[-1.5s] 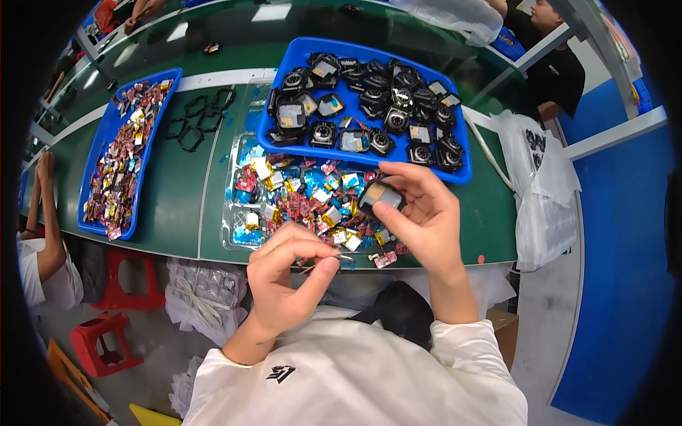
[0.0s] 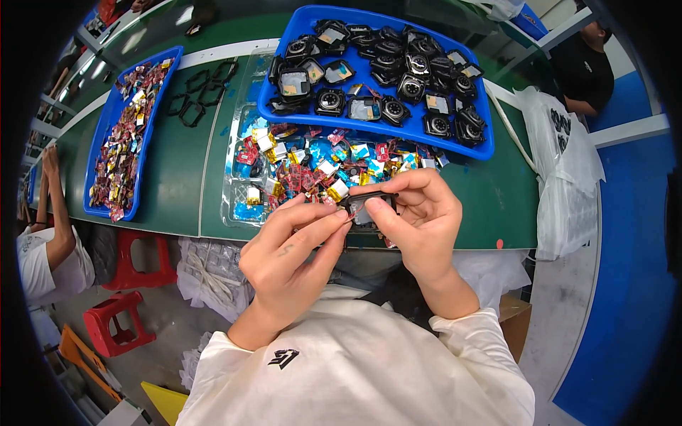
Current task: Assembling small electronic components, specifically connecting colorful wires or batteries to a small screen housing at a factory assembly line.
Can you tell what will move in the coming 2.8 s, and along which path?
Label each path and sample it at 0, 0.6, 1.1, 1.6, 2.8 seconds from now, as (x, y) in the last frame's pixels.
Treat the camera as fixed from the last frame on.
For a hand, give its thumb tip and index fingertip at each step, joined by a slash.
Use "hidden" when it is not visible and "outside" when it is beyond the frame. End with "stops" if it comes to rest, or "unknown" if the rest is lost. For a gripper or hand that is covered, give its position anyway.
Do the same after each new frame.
black watch screen housing: (368, 208) (359, 212) (364, 209) (294, 26) (275, 10)
red circuit board with battery: (347, 213) (350, 227) (347, 220) (301, 39) (269, 12)
left hand: (341, 226)/(339, 210) (343, 228)/(336, 220) (348, 221)/(333, 207) (283, 19)/(275, 26) (238, 146)/(238, 138)
right hand: (374, 206)/(386, 186) (358, 222)/(382, 213) (363, 221)/(385, 209) (392, 187)/(401, 178) (406, 178)/(410, 173)

